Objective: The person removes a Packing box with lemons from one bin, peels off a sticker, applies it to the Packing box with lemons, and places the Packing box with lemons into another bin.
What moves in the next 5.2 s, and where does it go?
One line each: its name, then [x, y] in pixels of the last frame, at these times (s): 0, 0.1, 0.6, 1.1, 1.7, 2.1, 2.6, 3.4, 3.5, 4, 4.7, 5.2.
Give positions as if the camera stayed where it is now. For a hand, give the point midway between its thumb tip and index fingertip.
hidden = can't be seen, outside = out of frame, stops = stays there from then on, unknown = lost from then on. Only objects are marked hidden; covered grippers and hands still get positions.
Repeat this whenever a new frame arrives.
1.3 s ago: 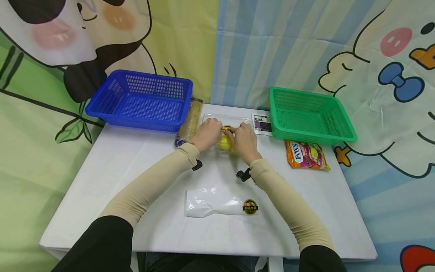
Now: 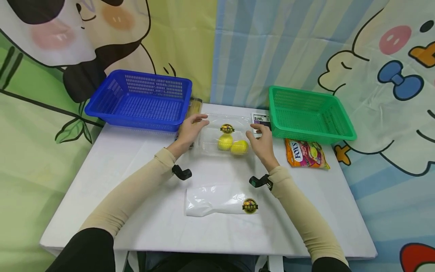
clear plastic box with lemons: [226, 136] [226, 136] [226, 136] [226, 136] [227, 132] [229, 123] [233, 118] [261, 111] [266, 110] [287, 107] [307, 104] [309, 110]
left hand: [206, 118] [204, 119] [200, 125] [199, 128] [198, 124] [199, 113] [202, 107] [234, 97] [239, 96] [262, 92] [284, 88] [289, 92]
right hand: [248, 129] [249, 129] [251, 132] [250, 132] [251, 127] [257, 117] [262, 111] [291, 105] [296, 103] [314, 100] [336, 99] [337, 105]

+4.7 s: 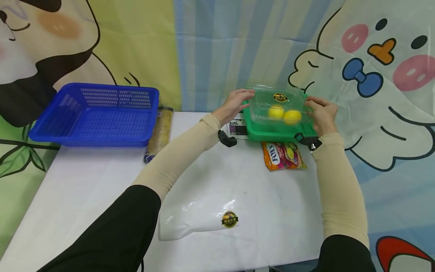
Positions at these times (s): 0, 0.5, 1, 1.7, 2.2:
clear plastic box with lemons: [278, 107] [280, 112] [281, 116] stops
left hand: [253, 92] [259, 95] [266, 100] [269, 103] [269, 104]
right hand: [305, 99] [306, 105] [305, 110] [302, 113] [302, 116]

